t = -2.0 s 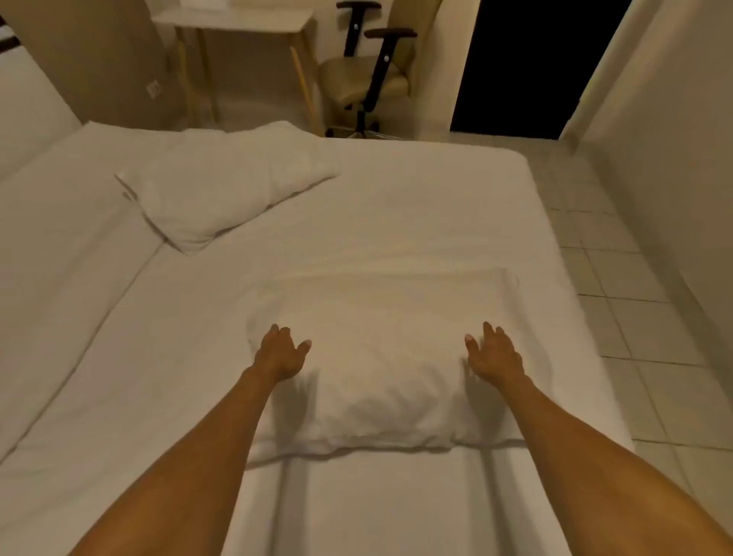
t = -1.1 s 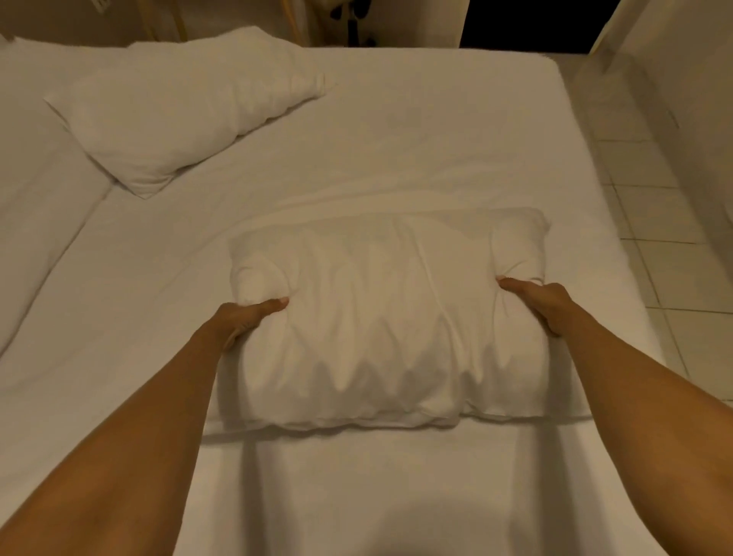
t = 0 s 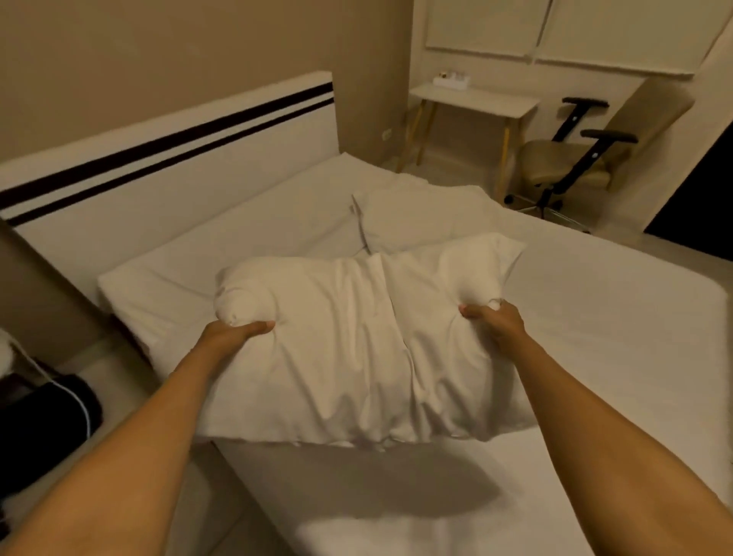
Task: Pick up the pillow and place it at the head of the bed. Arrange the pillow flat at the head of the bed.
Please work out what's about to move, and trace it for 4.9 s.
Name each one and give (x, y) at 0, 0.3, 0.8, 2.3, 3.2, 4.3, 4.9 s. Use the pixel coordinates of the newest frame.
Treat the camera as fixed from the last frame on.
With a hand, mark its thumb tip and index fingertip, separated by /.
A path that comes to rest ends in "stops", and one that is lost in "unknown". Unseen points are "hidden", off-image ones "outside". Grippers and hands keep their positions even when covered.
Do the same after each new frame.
white pillow: (369, 344) (279, 316) (168, 295) (136, 252) (183, 252) (194, 265) (195, 266)
left hand: (274, 321)/(236, 320) (171, 306)/(133, 315) (49, 286)/(22, 299) (45, 240)/(28, 260) (128, 249)/(112, 256) (134, 263)/(111, 274) (146, 248)/(137, 246)
right hand: (458, 309)/(481, 307) (359, 265)/(388, 261) (236, 243)/(272, 239) (168, 205)/(185, 205) (206, 201)/(221, 199) (219, 210)/(227, 202) (178, 235)/(178, 231)

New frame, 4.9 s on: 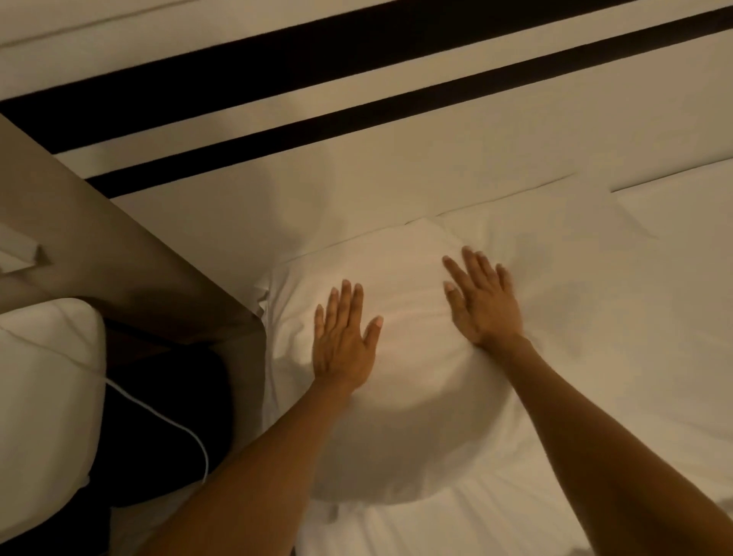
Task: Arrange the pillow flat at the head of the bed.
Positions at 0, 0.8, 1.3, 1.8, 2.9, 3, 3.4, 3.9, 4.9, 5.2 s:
white pillow: (429, 332) (429, 332) (429, 332) (429, 332) (429, 332) (429, 332) (433, 339) (422, 345) (377, 383) (377, 383)
left hand: (375, 319)/(356, 284) (425, 356)/(401, 331) (365, 421)/(330, 389) (357, 288)/(341, 255) (297, 279)/(286, 295) (296, 275)/(282, 290) (286, 277)/(278, 281) (275, 272)/(271, 278) (319, 300)/(304, 257) (317, 281)/(298, 222)
right hand: (452, 287)/(450, 260) (488, 322)/(482, 287) (607, 350)/(626, 323) (441, 280)/(442, 248) (290, 449)/(332, 398) (306, 454)/(335, 409) (332, 470)/(328, 458) (323, 481)/(332, 466) (363, 496)/(401, 447) (466, 423)/(523, 360)

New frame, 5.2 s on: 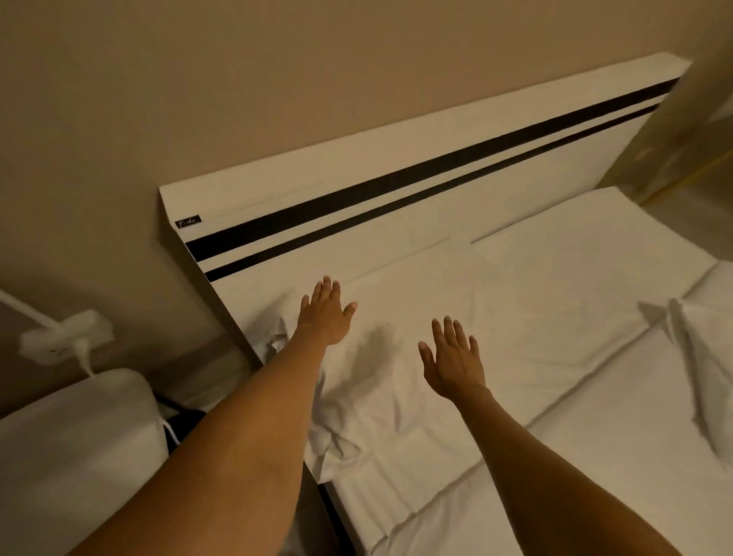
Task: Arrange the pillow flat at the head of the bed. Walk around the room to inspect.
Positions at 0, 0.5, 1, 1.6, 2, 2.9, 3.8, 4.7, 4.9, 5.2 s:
left hand: (353, 301)/(333, 279) (404, 270)/(384, 227) outside unknown
right hand: (423, 342)/(438, 318) (536, 305)/(570, 272) outside unknown

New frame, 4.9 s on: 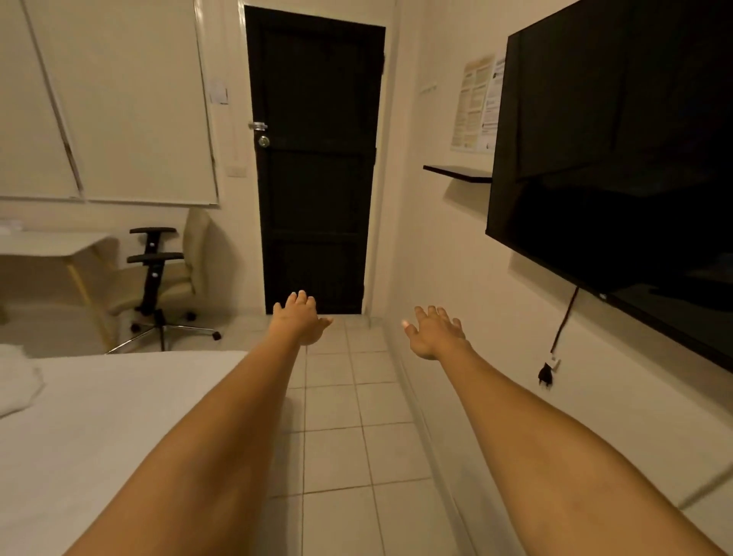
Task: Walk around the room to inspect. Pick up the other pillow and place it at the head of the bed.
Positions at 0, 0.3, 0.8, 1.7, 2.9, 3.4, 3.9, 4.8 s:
left hand: (329, 316)/(310, 292) (309, 258)/(294, 242) (311, 231)/(298, 221) (287, 201)/(276, 196) (152, 195)/(130, 191) (75, 210)/(48, 211) outside outside
right hand: (405, 321)/(418, 306) (373, 268)/(384, 258) (359, 229)/(367, 223) (320, 197)/(326, 193) (189, 183)/(186, 181) (108, 190)/(101, 188) (17, 211)/(3, 211) outside

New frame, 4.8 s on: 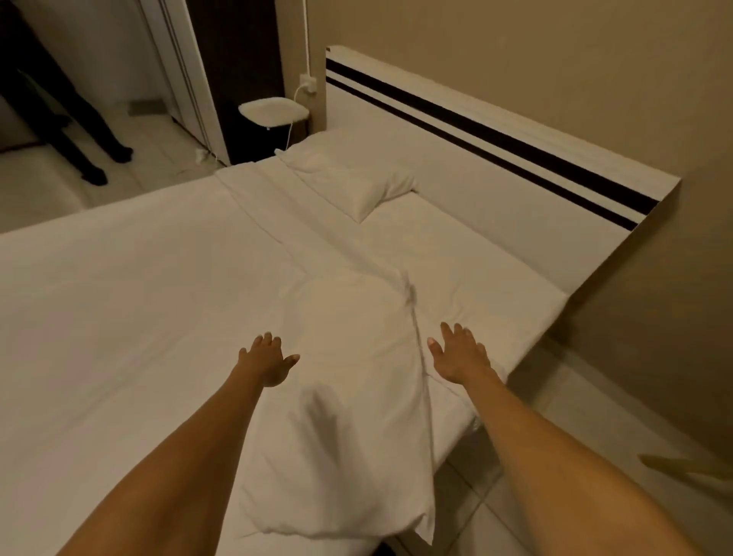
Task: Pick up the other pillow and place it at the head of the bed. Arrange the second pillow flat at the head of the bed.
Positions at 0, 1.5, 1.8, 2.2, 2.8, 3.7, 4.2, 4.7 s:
white pillow: (344, 390) (348, 380) (361, 364) (399, 329) (448, 291) (452, 239) (454, 244) (452, 252)
left hand: (296, 353)/(274, 335) (311, 371)/(290, 376) (317, 357)/(299, 360) (354, 320)/(333, 322) (417, 281)/(397, 282) (438, 241)/(422, 245) (454, 249)/(444, 252) (450, 252)/(421, 264)
right hand: (431, 339)/(444, 322) (393, 345)/(408, 352) (402, 319)/(416, 322) (445, 279)/(456, 282) (490, 237)/(494, 239) (472, 192)/(476, 193) (471, 198)/(476, 198) (480, 213)/(485, 205)

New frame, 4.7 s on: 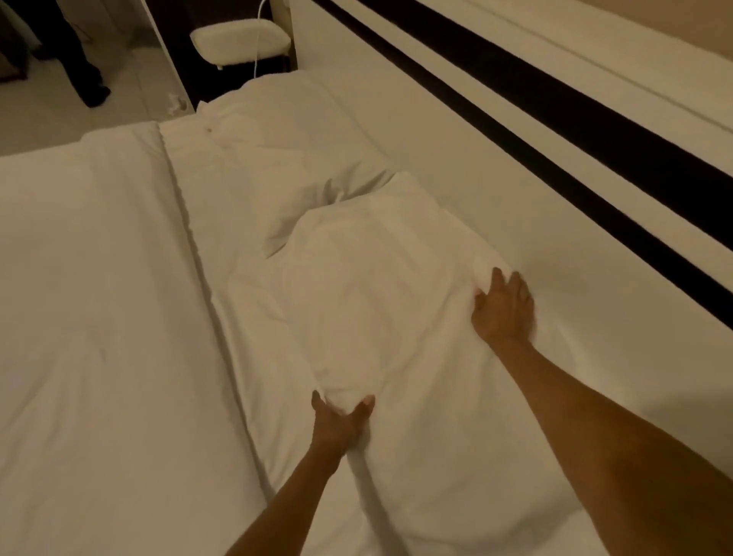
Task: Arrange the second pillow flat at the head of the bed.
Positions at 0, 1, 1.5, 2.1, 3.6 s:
white pillow: (418, 350) (437, 343) stops
left hand: (373, 394)/(321, 390) (444, 257)/(443, 234) (386, 259)/(382, 236) (388, 357)/(401, 321) (305, 246)/(291, 238)
right hand: (481, 294)/(499, 274) (455, 322)/(488, 305) (491, 385)/(528, 370) (379, 403)/(403, 392) (451, 426)/(499, 408)

